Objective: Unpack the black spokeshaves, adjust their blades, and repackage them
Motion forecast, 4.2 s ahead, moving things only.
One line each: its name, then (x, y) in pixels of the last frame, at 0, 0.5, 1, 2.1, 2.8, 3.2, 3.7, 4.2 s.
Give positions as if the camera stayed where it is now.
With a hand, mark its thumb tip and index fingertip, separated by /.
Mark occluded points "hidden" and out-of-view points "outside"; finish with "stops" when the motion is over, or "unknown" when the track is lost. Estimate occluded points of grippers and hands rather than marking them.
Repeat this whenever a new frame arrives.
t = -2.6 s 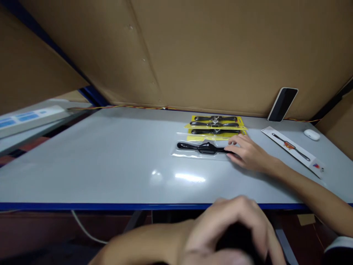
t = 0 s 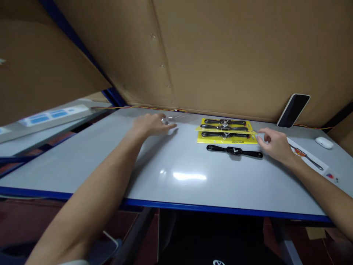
black spokeshave: (224, 127) (226, 132) hidden hidden (227, 131) (221, 130) (218, 133) (218, 133)
clear plastic blister cover: (224, 128) (226, 131) hidden hidden (228, 132) (222, 131) (220, 133) (221, 134)
yellow and white backing card: (226, 130) (226, 128) (230, 130) (233, 134) (233, 134) (244, 133) (268, 136) (267, 137)
right hand: (258, 137)/(256, 133) (255, 130)/(251, 131) (258, 129)/(263, 129) (261, 134)/(258, 135) (259, 134)/(259, 136) (281, 132)/(284, 135) (261, 144)/(251, 134) (263, 139)/(253, 136)

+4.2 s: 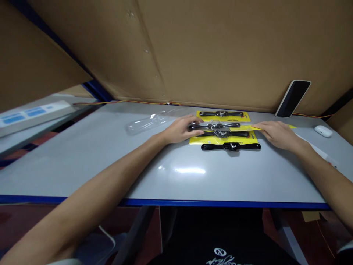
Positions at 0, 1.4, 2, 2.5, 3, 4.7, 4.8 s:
clear plastic blister cover: (217, 126) (161, 113) (159, 115) (153, 118) stops
yellow and white backing card: (266, 127) (298, 143) (299, 140) stops
yellow and white backing card: (223, 138) (223, 138) (223, 138) (223, 138) (223, 136) (227, 131) (226, 130)
left hand: (204, 132)/(203, 125) (168, 118)/(157, 109) (167, 113)/(157, 108) (202, 124)/(197, 130) (206, 133)/(203, 132) (204, 130)/(209, 130) (205, 133)/(209, 131)
right hand: (262, 129)/(251, 127) (274, 142)/(267, 130) (261, 133)/(260, 135) (250, 137)/(247, 132) (245, 134)/(242, 130) (256, 130)/(256, 128) (256, 131)/(256, 128)

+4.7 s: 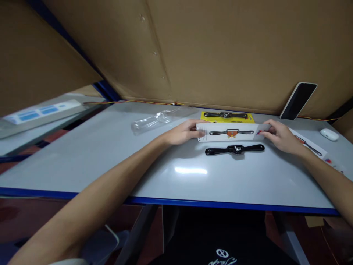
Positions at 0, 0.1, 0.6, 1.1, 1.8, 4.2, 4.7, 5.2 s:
black spokeshave: hidden hidden hidden hidden (210, 127) (227, 129) (228, 140) (230, 140)
clear plastic blister cover: hidden hidden hidden hidden (210, 127) (228, 129) (231, 132) (225, 134)
yellow and white backing card: (232, 132) (231, 132) (234, 133) (233, 131) (248, 131) hidden (304, 141) (304, 142)
left hand: (208, 132)/(212, 131) (209, 134)/(213, 132) (210, 136)/(214, 133) (210, 135)/(214, 133) (206, 131)/(215, 129) (205, 128)/(211, 126) (201, 130)/(215, 127) (206, 139)/(212, 127)
right hand: (260, 132)/(259, 130) (259, 133)/(259, 130) (257, 129)/(261, 128) (261, 130)/(257, 128) (272, 128)/(274, 132) unknown

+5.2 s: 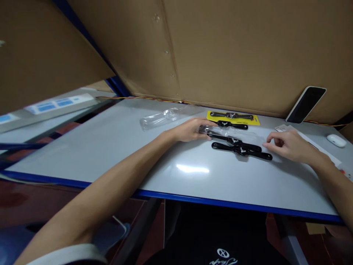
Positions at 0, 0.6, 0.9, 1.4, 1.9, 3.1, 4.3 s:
black spokeshave: (224, 124) (224, 124) (224, 124) (224, 124) (224, 124) (225, 125) (233, 131)
clear plastic blister cover: (231, 134) (170, 94) (169, 113) (165, 116) stops
yellow and white backing card: (233, 118) (233, 118) (233, 118) (233, 119) (233, 119) (240, 115) (240, 115)
left hand: (211, 138)/(218, 127) (160, 100)/(155, 90) (167, 108)/(160, 112) (200, 117)/(192, 123) (206, 123)/(199, 130) (210, 126)/(211, 116) (208, 126)/(213, 120)
right hand: (263, 144)/(269, 147) (262, 141)/(258, 144) (261, 141)/(258, 145) (253, 125)/(250, 117) (244, 123)/(245, 121) (263, 102)/(248, 115) (252, 118)/(260, 116)

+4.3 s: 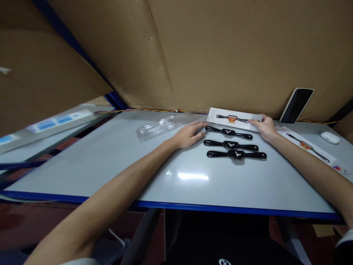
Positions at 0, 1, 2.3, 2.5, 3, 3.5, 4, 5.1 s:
clear plastic blister cover: hidden (222, 123) (219, 125) (219, 125) (224, 123) (219, 121) (169, 117) (169, 120)
yellow and white backing card: (234, 119) (227, 125) (302, 144) stops
left hand: (204, 132)/(208, 126) (194, 125)/(197, 120) (194, 126)/(198, 119) (194, 126)/(196, 116) (198, 125)/(198, 121) (194, 122)/(194, 123) (147, 104)/(145, 106) (173, 120)/(170, 115)
right hand: (247, 121)/(254, 119) (243, 124)/(247, 119) (318, 146)/(318, 149) (277, 134)/(278, 136) (255, 126)/(256, 125) (254, 128)/(251, 123) (252, 130)/(250, 128) (247, 134)/(240, 130)

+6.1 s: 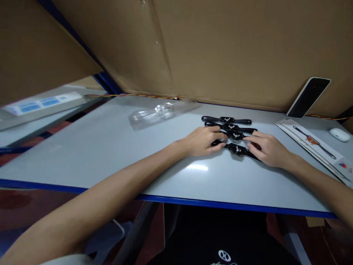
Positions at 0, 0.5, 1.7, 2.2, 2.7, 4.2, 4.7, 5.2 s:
black spokeshave: (238, 149) (236, 152) (234, 150) (234, 151) (236, 152) (239, 157) (240, 153) (238, 150)
left hand: (224, 145)/(226, 140) (224, 151)/(223, 150) (226, 153)/(226, 151) (227, 154)/(229, 153) (226, 156)/(223, 155) outside unknown
right hand: (247, 143)/(242, 145) (246, 152)/(246, 152) (238, 152)/(235, 153) (238, 152)/(238, 156) (243, 155)/(241, 158) (244, 158)/(240, 157) (241, 152)/(246, 151) (241, 146)/(244, 151)

